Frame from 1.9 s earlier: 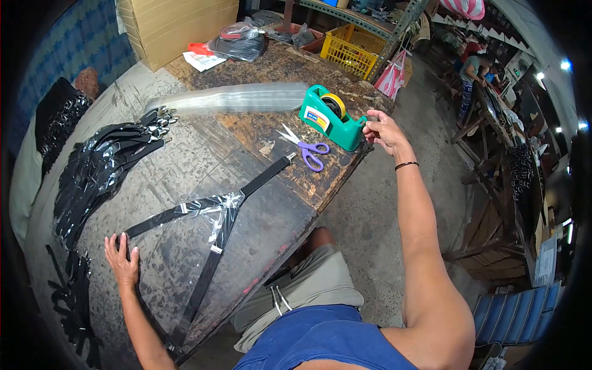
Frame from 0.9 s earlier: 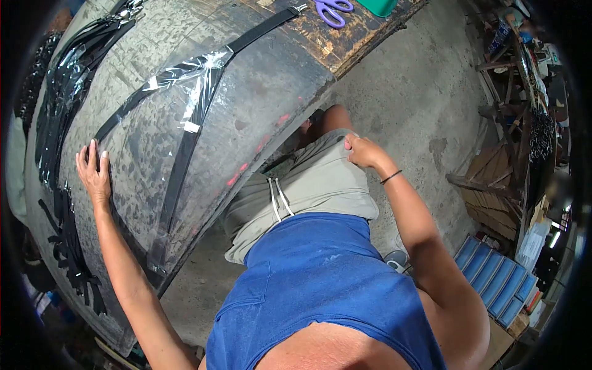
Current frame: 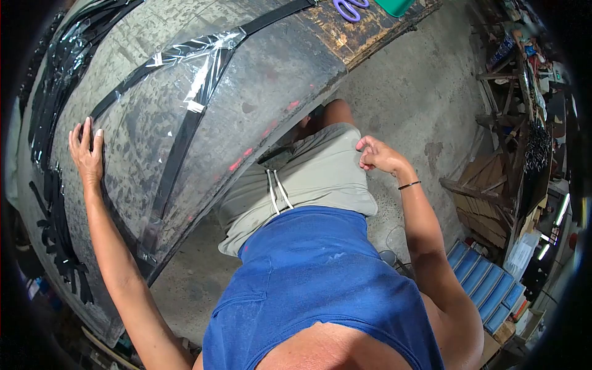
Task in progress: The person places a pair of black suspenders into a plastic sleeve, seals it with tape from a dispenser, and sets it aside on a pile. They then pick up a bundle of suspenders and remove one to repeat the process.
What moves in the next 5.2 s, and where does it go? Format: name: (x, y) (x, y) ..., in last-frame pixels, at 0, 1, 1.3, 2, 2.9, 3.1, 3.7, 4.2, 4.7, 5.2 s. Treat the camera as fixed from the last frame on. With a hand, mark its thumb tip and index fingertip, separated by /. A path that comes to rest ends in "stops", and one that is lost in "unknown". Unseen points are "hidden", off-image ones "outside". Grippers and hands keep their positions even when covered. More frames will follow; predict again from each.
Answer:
right hand: (362, 159)/(359, 148) (362, 160)/(364, 153) (366, 162)/(364, 166) (293, 80)/(302, 81) (86, 118)/(92, 113) (87, 119)/(93, 113) (94, 112)/(96, 98) (83, 120)/(73, 98) (249, 119)/(237, 81) (226, 53)/(223, 10)

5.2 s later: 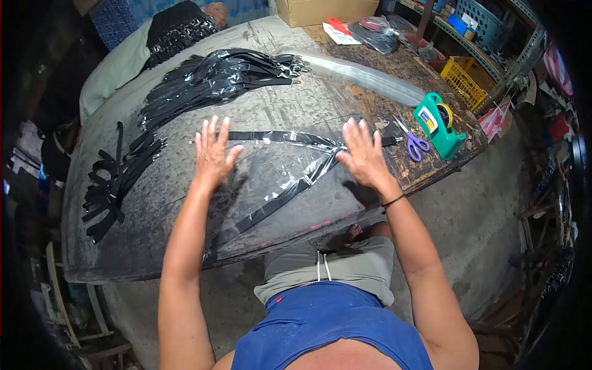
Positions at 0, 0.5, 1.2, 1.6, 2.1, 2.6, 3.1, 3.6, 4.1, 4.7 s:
black suspenders in clear plastic sleeve: (319, 153) (323, 153) (257, 182) (61, 211) (35, 261) (102, 314) (190, 306) (227, 288) (245, 273) (285, 232)
left hand: (240, 150)/(226, 121) (273, 238)/(249, 211) (242, 119)/(262, 123) unknown
right hand: (341, 156)/(348, 130) (365, 155)/(369, 140) (311, 155)/(285, 116) (326, 163)/(322, 156) (330, 170)/(329, 165) (247, 227)/(250, 226) (191, 305)/(202, 297) (244, 250)/(235, 237) (252, 247)/(240, 246) (319, 177)/(304, 174)

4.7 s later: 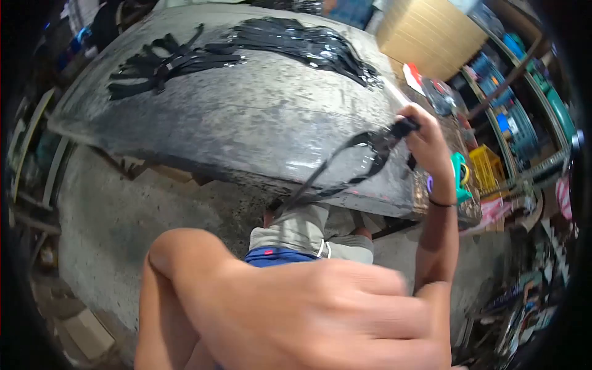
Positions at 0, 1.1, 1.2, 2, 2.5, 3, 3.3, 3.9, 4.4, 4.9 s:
black suspenders in clear plastic sleeve: (370, 148) (498, 200) (499, 200) (521, 222) (515, 194) (507, 153) (505, 157) (361, 96) (325, 44) (317, 27)
left hand: outside (378, 260)/(392, 244) (390, 258)/(409, 237) (383, 289)/(395, 277) (371, 282)/(399, 252) (372, 252)/(380, 234) (365, 247)/(371, 233) (254, 96)/(252, 90) (253, 28)/(248, 23) (267, 0)/outside
right hand: (405, 129)/(399, 121) (564, 125)/(549, 121) unknown

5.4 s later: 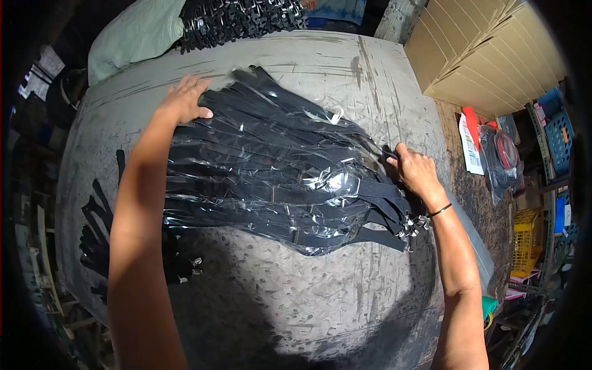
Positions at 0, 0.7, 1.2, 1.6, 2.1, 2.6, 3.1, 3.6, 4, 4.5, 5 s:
black Y-shaped suspenders: hidden hidden (111, 290) (118, 274) (157, 356) outside hidden outside outside outside outside
left hand: (205, 117)/(205, 79) (156, 267)/(145, 248) (161, 326)/(159, 324) (140, 281)/(134, 272) (162, 365)/(153, 361) outside unknown
right hand: (390, 160)/(403, 154) (401, 166)/(399, 155) (282, 344)/(289, 341) (298, 361)/(302, 360) outside (377, 354)/(397, 340) (365, 342)/(382, 328) outside (401, 369)/(416, 363) outside (385, 369)/(397, 362)

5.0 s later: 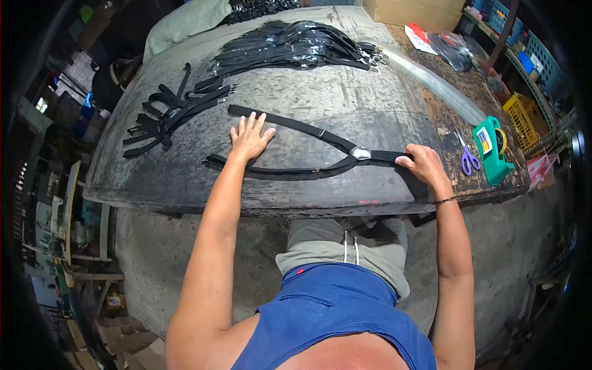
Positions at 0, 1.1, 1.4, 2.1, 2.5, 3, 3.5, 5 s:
black Y-shaped suspenders: (347, 153) (349, 145) (351, 145) (341, 141) (342, 142) (346, 142) (350, 143) (356, 145)
left hand: (273, 131)/(262, 115) (278, 128)/(270, 111) (280, 154)/(270, 134) (321, 173)/(317, 161) (317, 173)/(315, 164) (319, 173)/(317, 164) (325, 174)/(320, 159) (328, 168)/(320, 156)
right hand: (398, 160)/(410, 157) (390, 154)/(383, 143) (392, 155)/(387, 144) (329, 162)/(328, 157) (324, 166)/(329, 163) (325, 164)/(329, 162) (335, 169)/(333, 157) (338, 169)/(337, 156)

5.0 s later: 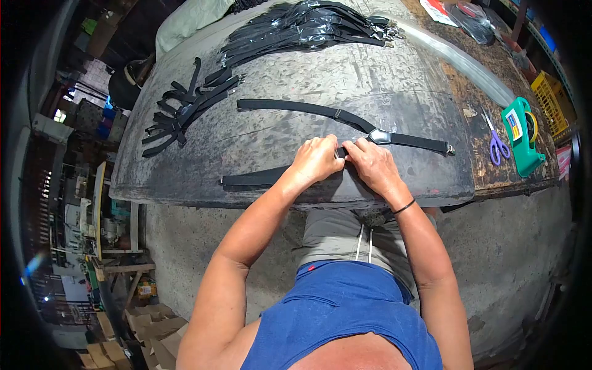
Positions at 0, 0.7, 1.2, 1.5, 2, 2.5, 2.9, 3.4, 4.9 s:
left hand: (340, 159)/(332, 145) (341, 159)/(332, 144) (340, 158)/(336, 144) (341, 158)/(336, 143) (339, 160)/(332, 145) (338, 161)/(333, 146) (339, 161)/(336, 147) (342, 169)/(338, 147) (290, 121)/(278, 98)

